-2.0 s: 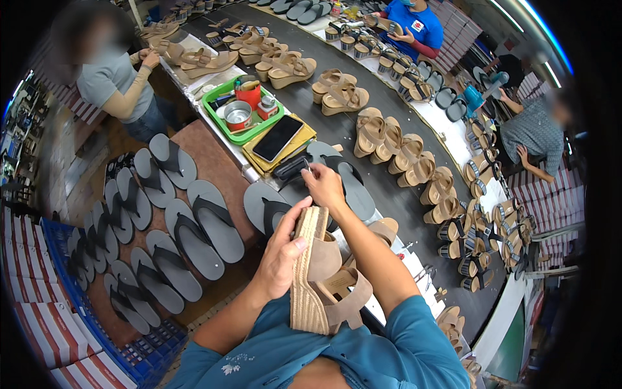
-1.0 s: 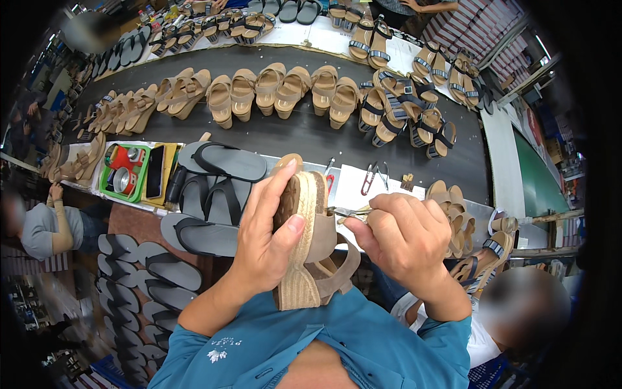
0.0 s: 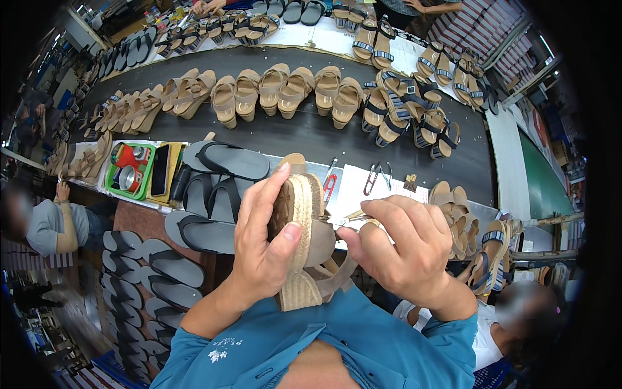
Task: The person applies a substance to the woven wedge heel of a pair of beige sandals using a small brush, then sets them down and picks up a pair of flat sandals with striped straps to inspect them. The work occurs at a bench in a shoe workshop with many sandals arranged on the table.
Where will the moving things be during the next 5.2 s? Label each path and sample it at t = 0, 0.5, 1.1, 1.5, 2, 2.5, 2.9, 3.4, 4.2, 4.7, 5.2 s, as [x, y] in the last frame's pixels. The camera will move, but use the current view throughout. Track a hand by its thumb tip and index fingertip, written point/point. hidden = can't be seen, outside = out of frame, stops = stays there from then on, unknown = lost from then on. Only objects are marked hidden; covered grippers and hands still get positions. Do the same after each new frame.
beige wedge sandal with woven heel (right foot): [309, 243] [315, 244] [299, 227] [341, 207] [385, 193] [370, 196] [364, 198] [381, 203] [363, 184] [358, 181] [367, 191]
beige wedge sandal with woven heel (left foot): [294, 163] [294, 163] [294, 163] [294, 163] [284, 194] [309, 174] [304, 178] [308, 191] [291, 156] [288, 162] [297, 169]
small silver metal nippers: [344, 222] [352, 230] [371, 207] hidden hidden hidden hidden hidden hidden hidden hidden
left hand: [293, 226]/[281, 168] [304, 234]/[291, 172] [260, 189]/[266, 148] [273, 171]/[271, 145] [276, 205]/[272, 198] [280, 191]/[314, 182] [266, 196]/[299, 186] [290, 205]/[314, 194] [279, 209]/[256, 161] [266, 215]/[241, 164] [276, 222]/[243, 171]
right hand: [346, 230]/[375, 236] [351, 239]/[371, 242] [365, 213]/[369, 204] [363, 211]/[317, 214] [398, 199]/[357, 185] [391, 208]/[356, 189] [391, 217]/[359, 197] [385, 218]/[360, 198] [367, 209]/[385, 180] [362, 223]/[387, 179] [371, 232]/[411, 184]

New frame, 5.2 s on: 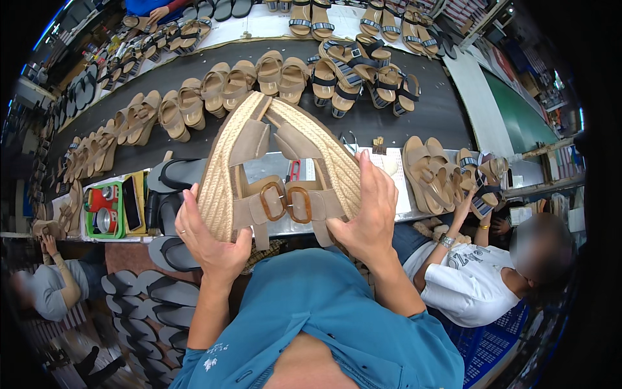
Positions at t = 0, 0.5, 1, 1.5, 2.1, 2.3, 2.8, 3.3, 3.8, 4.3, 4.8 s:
beige wedge sandal with woven heel (right foot): [321, 170] [328, 162] [336, 160] [331, 182] [344, 190] [335, 186] [278, 195] [264, 185] stops
beige wedge sandal with woven heel (left foot): [236, 170] [247, 172] [238, 168] [245, 199] [242, 211] [236, 211] [213, 225] [192, 170] [196, 177] [212, 168] [226, 162]
red-handled thread snips: [335, 154] [335, 154] [335, 154] [335, 154] [335, 154] [335, 154] [335, 154] [335, 154] [323, 157] [315, 181] [315, 181]
tan rubber cleaning block: hidden hidden hidden hidden hidden hidden [349, 193] [349, 193] [351, 195] [352, 196] [370, 204]
left hand: [238, 227]/[186, 188] [249, 223]/[198, 186] [237, 223]/[182, 180] [213, 223]/[265, 208] [187, 250]/[251, 217] [188, 247]/[252, 225] [197, 241]/[232, 226] [201, 217]/[207, 180] [211, 215]/[207, 184] [216, 195]/[223, 173] [234, 187]/[233, 167]
right hand: [338, 211]/[363, 151] [346, 208]/[372, 153] [350, 200]/[360, 158] [349, 189]/[299, 195] [376, 217]/[317, 203] [354, 211]/[314, 198] [298, 218]/[295, 205] [263, 202]/[259, 184] [323, 170]/[326, 162] [352, 195]/[360, 195] [364, 206]/[367, 204]

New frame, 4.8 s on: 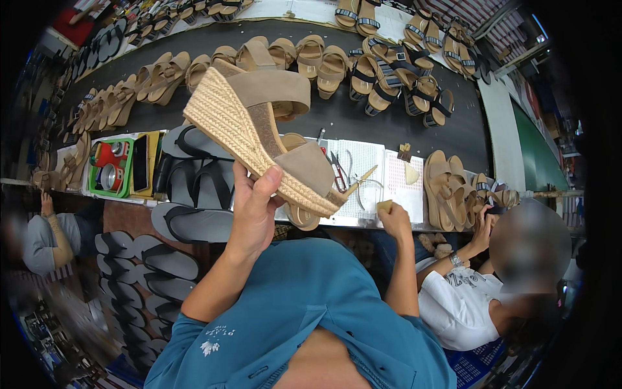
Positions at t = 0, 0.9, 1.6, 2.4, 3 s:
beige wedge sandal with woven heel (left foot): [260, 136] [274, 214] [276, 215] [271, 214] [264, 213]
tan rubber cleaning block: [385, 207] [338, 271] [342, 276] [380, 199] [373, 193]
left hand: [268, 165]/[265, 143] [282, 231]/[268, 223] [280, 231]/[270, 224] [271, 227]/[266, 221] [264, 227]/[262, 218]
right hand: [380, 208]/[381, 206] [319, 275]/[321, 259] [320, 277]/[323, 262] [376, 198]/[385, 187] [377, 198]/[385, 186]

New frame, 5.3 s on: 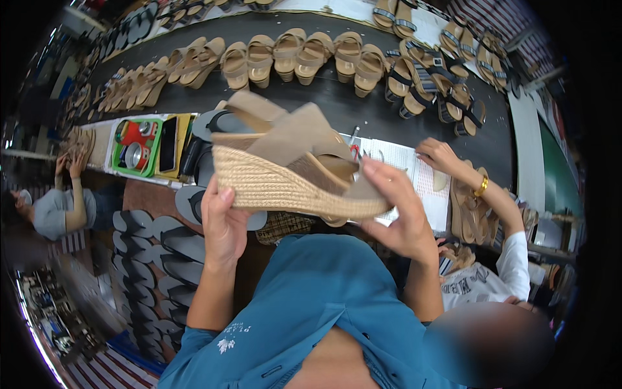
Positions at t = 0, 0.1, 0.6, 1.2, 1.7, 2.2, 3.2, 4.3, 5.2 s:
beige wedge sandal with woven heel (left foot): [292, 170] [296, 168] [308, 187] [313, 189] [316, 188] [258, 210] [277, 211] [297, 211] [270, 202]
tiny white sticker: hidden hidden hidden hidden hidden hidden hidden [323, 190] [290, 174]
left hand: [220, 184]/[241, 157] [254, 216]/[254, 180] [290, 260]/[280, 215] [295, 268]/[264, 219] [264, 246]/[258, 205] [242, 194]/[292, 185] [253, 194]/[304, 176] [277, 201]/[308, 197] [244, 191]/[300, 167]
right hand: [360, 220]/[364, 167] [362, 184]/[403, 136] [332, 191]/[376, 144] [338, 197]/[376, 150] [333, 192]/[367, 140] [355, 204]/[357, 197] [356, 202]/[359, 202] [325, 204]/[331, 189] [343, 181]/[343, 172]

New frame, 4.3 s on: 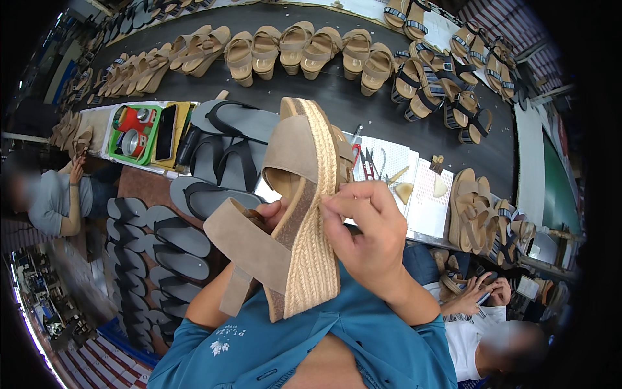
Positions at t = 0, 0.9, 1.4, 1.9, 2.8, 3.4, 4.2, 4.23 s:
beige wedge sandal with woven heel (right foot): [342, 160] [334, 173] [364, 185] [365, 184] [335, 197] [296, 170] [287, 164] [287, 164]
beige wedge sandal with woven heel (left foot): [294, 214] [267, 204] [273, 199] [279, 200] [259, 215] [223, 212] [212, 214] [216, 214]
tiny white sticker: [324, 197] [290, 176] [294, 176] [302, 181] [271, 195] [222, 184] [213, 194] [219, 197]
left hand: [275, 203]/[307, 200] [241, 190]/[300, 169] [254, 183]/[317, 183] [251, 182]/[323, 182] [254, 197]/[296, 179] [253, 197]/[291, 176] [251, 195]/[284, 171] [250, 195]/[282, 170]
right hand: [324, 211]/[331, 197] [343, 184]/[344, 175] [383, 184]/[355, 169] [386, 188]/[356, 174] [368, 207]/[334, 200] [355, 224]/[347, 193] [326, 237]/[334, 200] [326, 226]/[333, 202]

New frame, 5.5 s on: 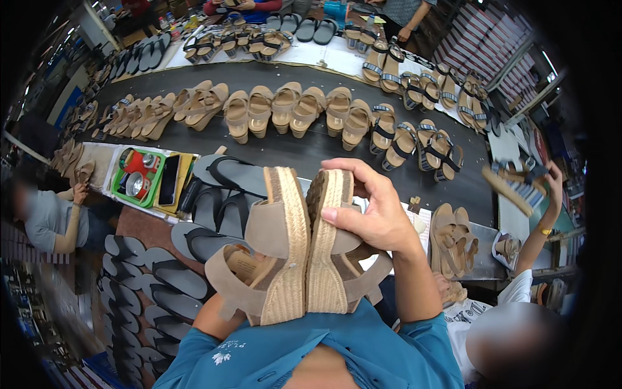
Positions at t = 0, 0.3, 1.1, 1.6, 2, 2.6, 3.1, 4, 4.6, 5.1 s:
beige wedge sandal with woven heel (right foot): [340, 248] [342, 250] [357, 216] [362, 217] [351, 247] [343, 263] [342, 262] [348, 258] [347, 257] [341, 238]
beige wedge sandal with woven heel (left foot): [272, 251] [275, 255] [281, 222] [287, 214] [277, 234] [284, 255] [282, 254] [285, 254] [283, 255] [241, 207]
left hand: [288, 230]/[300, 203] [295, 234]/[306, 206] [277, 228]/[259, 186] [246, 215]/[266, 179] [263, 239]/[259, 202] [281, 272]/[269, 234] [268, 251]/[267, 236] [280, 274]/[269, 229] [272, 298]/[269, 230] [221, 221]/[213, 188]
right hand: [324, 208]/[327, 162] [358, 165]/[341, 171] [364, 224]/[375, 188] [391, 218]/[376, 185] [359, 248]/[366, 211] [348, 271]/[356, 236] [356, 255]/[357, 239] [356, 284]/[364, 235] [357, 293]/[364, 234] [354, 254]/[363, 218]

